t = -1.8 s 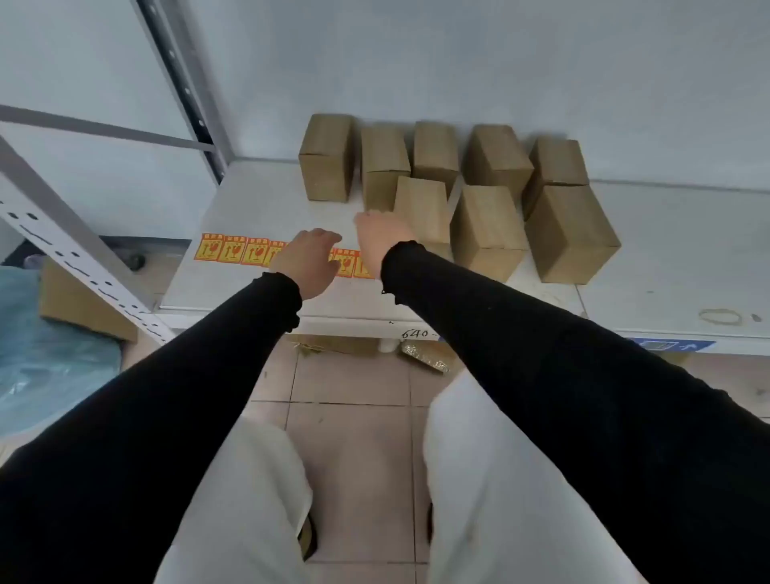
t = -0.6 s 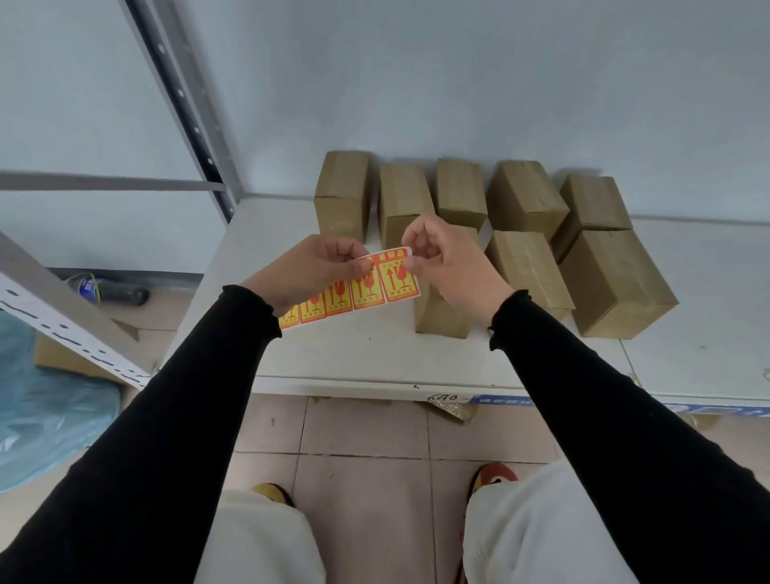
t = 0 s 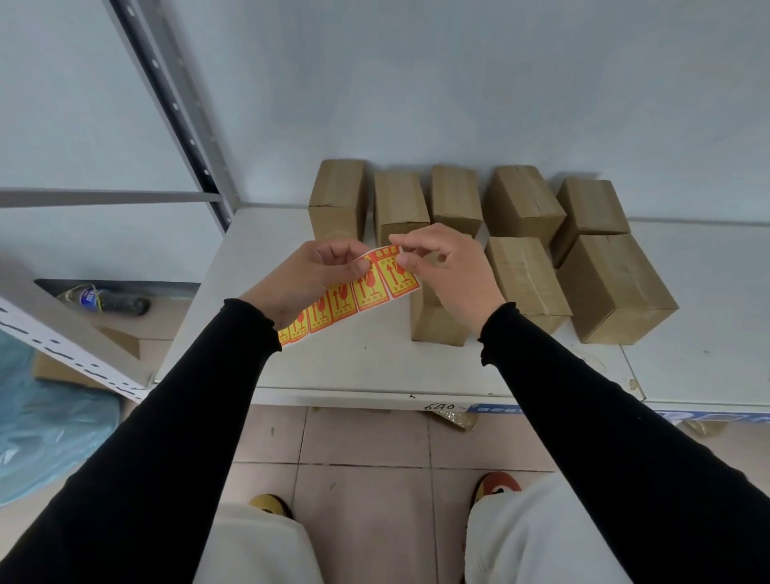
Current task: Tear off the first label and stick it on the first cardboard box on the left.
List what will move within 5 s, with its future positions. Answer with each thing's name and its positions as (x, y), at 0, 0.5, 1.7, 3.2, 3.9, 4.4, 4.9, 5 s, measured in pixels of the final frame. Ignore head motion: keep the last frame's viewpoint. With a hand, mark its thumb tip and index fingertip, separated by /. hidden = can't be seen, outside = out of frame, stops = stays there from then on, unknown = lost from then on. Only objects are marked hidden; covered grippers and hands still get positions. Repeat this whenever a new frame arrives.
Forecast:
strip of red and yellow fragile labels: (331, 308) (331, 308) (297, 329) stops
red and yellow fragile label: (398, 272) (397, 271) (384, 239) (341, 178) stops
red and yellow fragile label: (369, 287) (370, 286) (360, 334) stops
red and yellow fragile label: (343, 301) (343, 300) (334, 331) stops
red and yellow fragile label: (319, 314) (319, 312) (309, 330) stops
left hand: (368, 261)/(381, 265) (369, 262)/(384, 263) (362, 236)/(369, 255) (328, 181)/(326, 191) (330, 184)/(328, 176) (333, 180)/(337, 172) (314, 209)/(326, 208) (311, 227)/(324, 227)
right hand: (400, 254)/(392, 241) (398, 253)/(402, 250) (396, 217)/(397, 221) (351, 165)/(351, 168) (357, 164)/(353, 164) (345, 177)/(354, 179) (374, 178)/(367, 178) (376, 187)/(370, 189)

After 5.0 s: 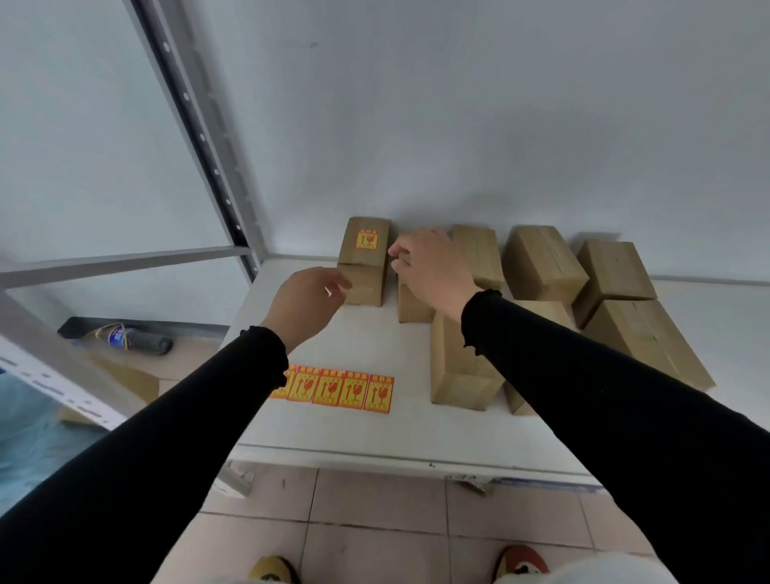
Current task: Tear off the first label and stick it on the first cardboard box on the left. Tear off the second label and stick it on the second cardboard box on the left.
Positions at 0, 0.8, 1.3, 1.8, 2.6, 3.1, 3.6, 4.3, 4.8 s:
strip of red and yellow fragile labels: (315, 385) (310, 385) (310, 397) (316, 385) (330, 394) (336, 398) (337, 396) (334, 389) (324, 389)
red and yellow fragile label: (379, 394) (378, 395) (370, 380) (370, 367) (377, 360) (378, 349) (378, 349) (379, 351) (375, 359)
red and yellow fragile label: (353, 390) (356, 392) (343, 388) (343, 378) (354, 375) (359, 369) (363, 367) (358, 365) (349, 367)
left hand: (336, 289)/(348, 288) (357, 399)/(358, 364) (351, 367)/(352, 370) (354, 354)/(356, 360) (358, 350)/(362, 357) (359, 344)/(366, 352) (365, 342)/(375, 343) (361, 334)/(370, 334) (356, 340)/(357, 347)
right hand: (400, 253)/(393, 253) (398, 399)/(396, 382) (386, 353)/(381, 346) (379, 354)/(384, 345) (382, 342)/(382, 335) (385, 332)/(385, 318) (383, 330)/(387, 319) (382, 329)/(386, 327) (382, 336)/(385, 347)

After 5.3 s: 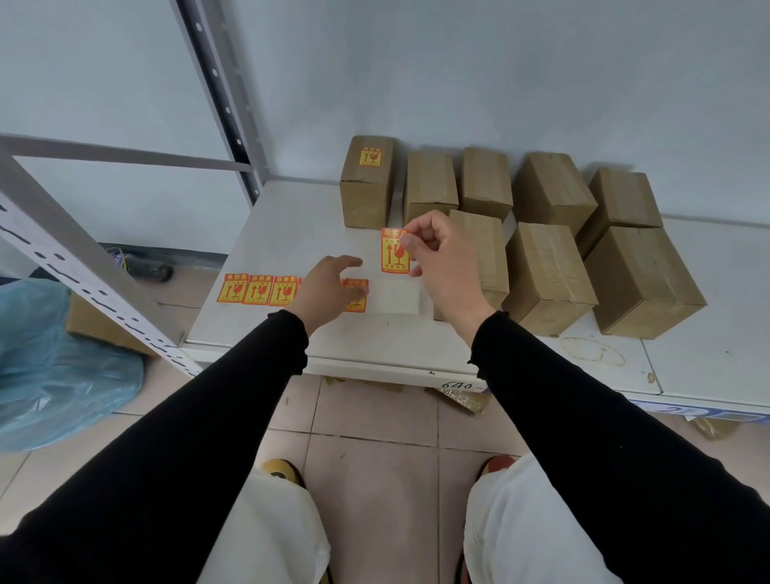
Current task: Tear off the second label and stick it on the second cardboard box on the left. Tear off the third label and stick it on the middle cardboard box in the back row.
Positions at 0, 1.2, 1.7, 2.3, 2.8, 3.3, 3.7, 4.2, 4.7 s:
strip of red and yellow fragile labels: (310, 293) (310, 237) (310, 237) (310, 237) (310, 237) (310, 237) (310, 237) (338, 294) (363, 239)
red and yellow fragile label: (396, 252) (435, 165) (434, 175) stops
red and yellow fragile label: (356, 296) hidden hidden hidden (357, 295) (357, 295) (357, 295) (355, 297) (379, 239)
red and yellow fragile label: hidden hidden hidden hidden hidden (333, 292) (333, 292) (333, 302) (347, 253)
red and yellow fragile label: hidden hidden hidden hidden hidden (313, 287) (314, 283) (317, 277) (320, 269)
left hand: (366, 284)/(365, 265) (423, 176)/(424, 188) (427, 179)/(421, 192) (427, 182)/(422, 189) (418, 184)/(417, 182) (352, 220)/(356, 218) (334, 284)/(336, 267) (337, 291)/(337, 280) (362, 230)/(367, 237)
right hand: (405, 234)/(405, 237) (448, 147)/(445, 156) (446, 160)/(444, 168) (449, 159)/(447, 162) (442, 172)/(444, 168) (428, 197)/(424, 199) (376, 280)/(368, 270) (383, 273)/(380, 276) (410, 220)/(411, 203)

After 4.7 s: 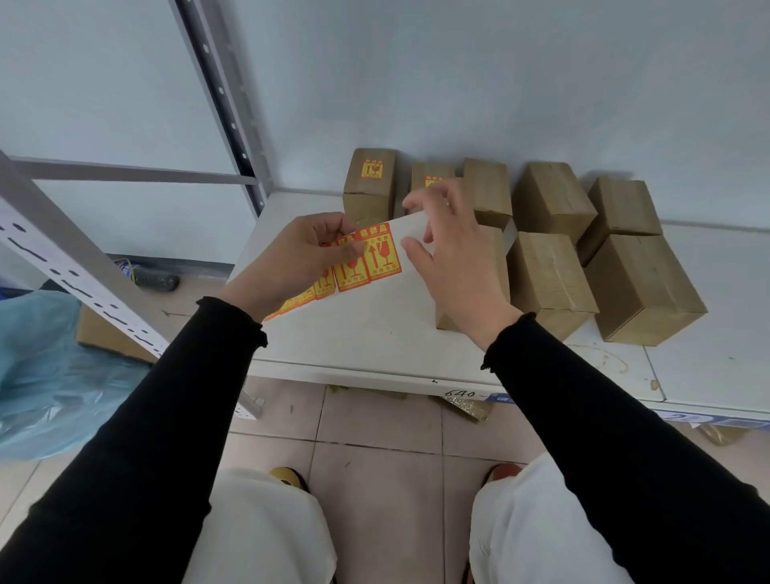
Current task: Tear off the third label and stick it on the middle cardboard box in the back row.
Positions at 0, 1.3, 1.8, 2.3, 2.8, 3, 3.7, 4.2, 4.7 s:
strip of red and yellow fragile labels: (365, 258) (343, 301) (337, 290) stops
red and yellow fragile label: (381, 252) (401, 264) (439, 231) (504, 189) (501, 166) (496, 175) (485, 182) stops
red and yellow fragile label: (350, 266) (343, 302) hidden hidden hidden hidden hidden hidden hidden
left hand: (365, 244)/(369, 250) (347, 281)/(347, 291) (422, 240)/(415, 251) (489, 201)/(483, 211) (489, 173)/(484, 177) (482, 180)/(480, 186) (474, 187)/(471, 199) (473, 188)/(470, 200) (472, 192)/(471, 188)
right hand: (411, 233)/(412, 217) (412, 247)/(416, 250) (455, 218)/(459, 217) (523, 173)/(526, 169) (518, 150)/(516, 153) (508, 160)/(507, 162) (496, 168)/(498, 171) (497, 169)/(497, 172) (505, 174)/(498, 174)

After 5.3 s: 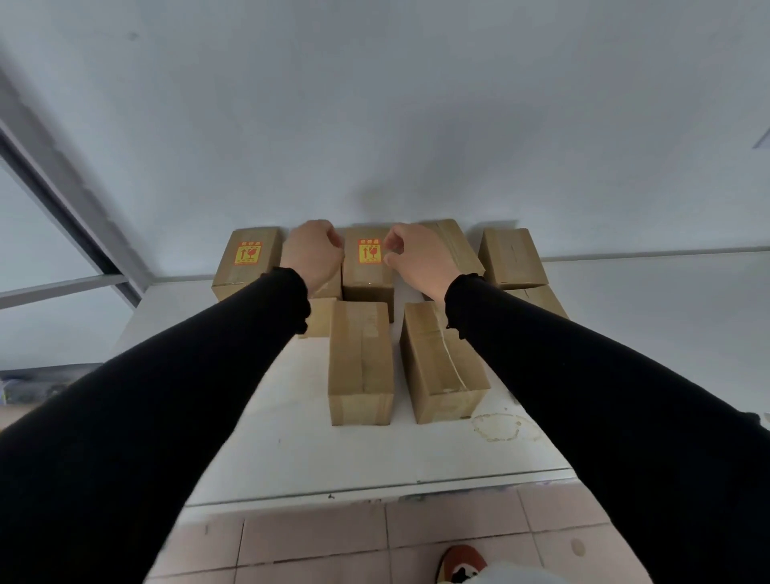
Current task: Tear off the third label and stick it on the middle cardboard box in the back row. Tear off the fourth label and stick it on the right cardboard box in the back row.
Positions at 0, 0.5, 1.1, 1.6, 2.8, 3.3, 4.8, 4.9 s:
strip of red and yellow fragile labels: (149, 443) (149, 443) (149, 443) (167, 432) (149, 453) stops
red and yellow fragile label: hidden (221, 401) (221, 401) (219, 405) (328, 318) (453, 233) (448, 244) (449, 245)
red and yellow fragile label: (181, 415) (181, 415) (181, 415) (184, 416) (167, 432) stops
left hand: (334, 248)/(338, 247) (204, 363)/(212, 360) (183, 413)/(189, 390) (202, 416)/(199, 386) (314, 345)/(310, 340) (437, 246)/(434, 254) (444, 246)/(437, 256) (444, 247)/(439, 256)
right hand: (394, 253)/(386, 251) (287, 342)/(284, 338) (242, 393)/(242, 381) (233, 393)/(235, 385) (351, 298)/(349, 297) (470, 217)/(470, 219) (452, 231)/(452, 233) (454, 232)/(455, 228)

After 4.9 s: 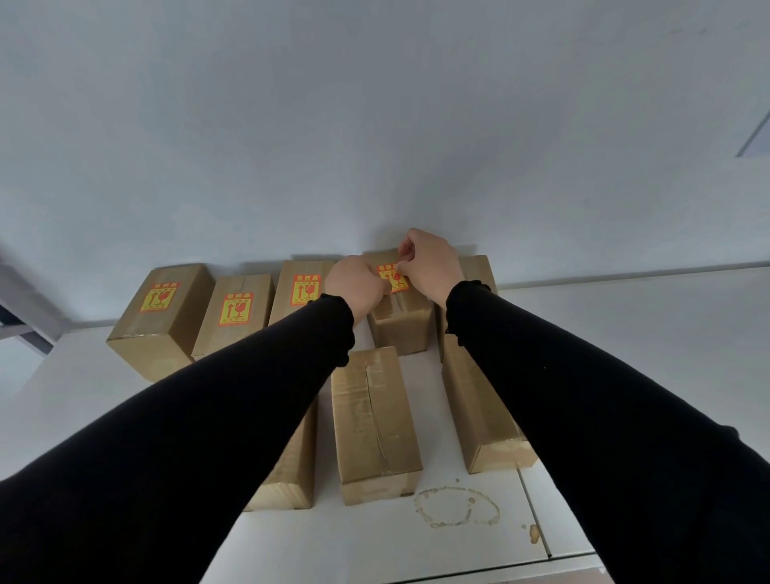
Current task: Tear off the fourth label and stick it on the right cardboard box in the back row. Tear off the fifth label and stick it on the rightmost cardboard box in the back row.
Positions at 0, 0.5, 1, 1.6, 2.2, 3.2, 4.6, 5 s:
strip of red and yellow fragile labels: outside outside outside outside (66, 508) outside outside hidden
red and yellow fragile label: outside outside outside outside (77, 499) outside (231, 436) (447, 303)
left hand: (387, 282)/(382, 292) (377, 286)/(377, 278) (319, 278)/(323, 271) outside (55, 516)/(47, 480) outside (210, 462)/(212, 465) (424, 319)/(420, 325)
right hand: (401, 263)/(402, 258) (401, 279)/(398, 265) (397, 272)/(392, 262) (25, 501)/(31, 459) (119, 485)/(138, 462) outside (257, 401)/(255, 413) (466, 283)/(467, 291)

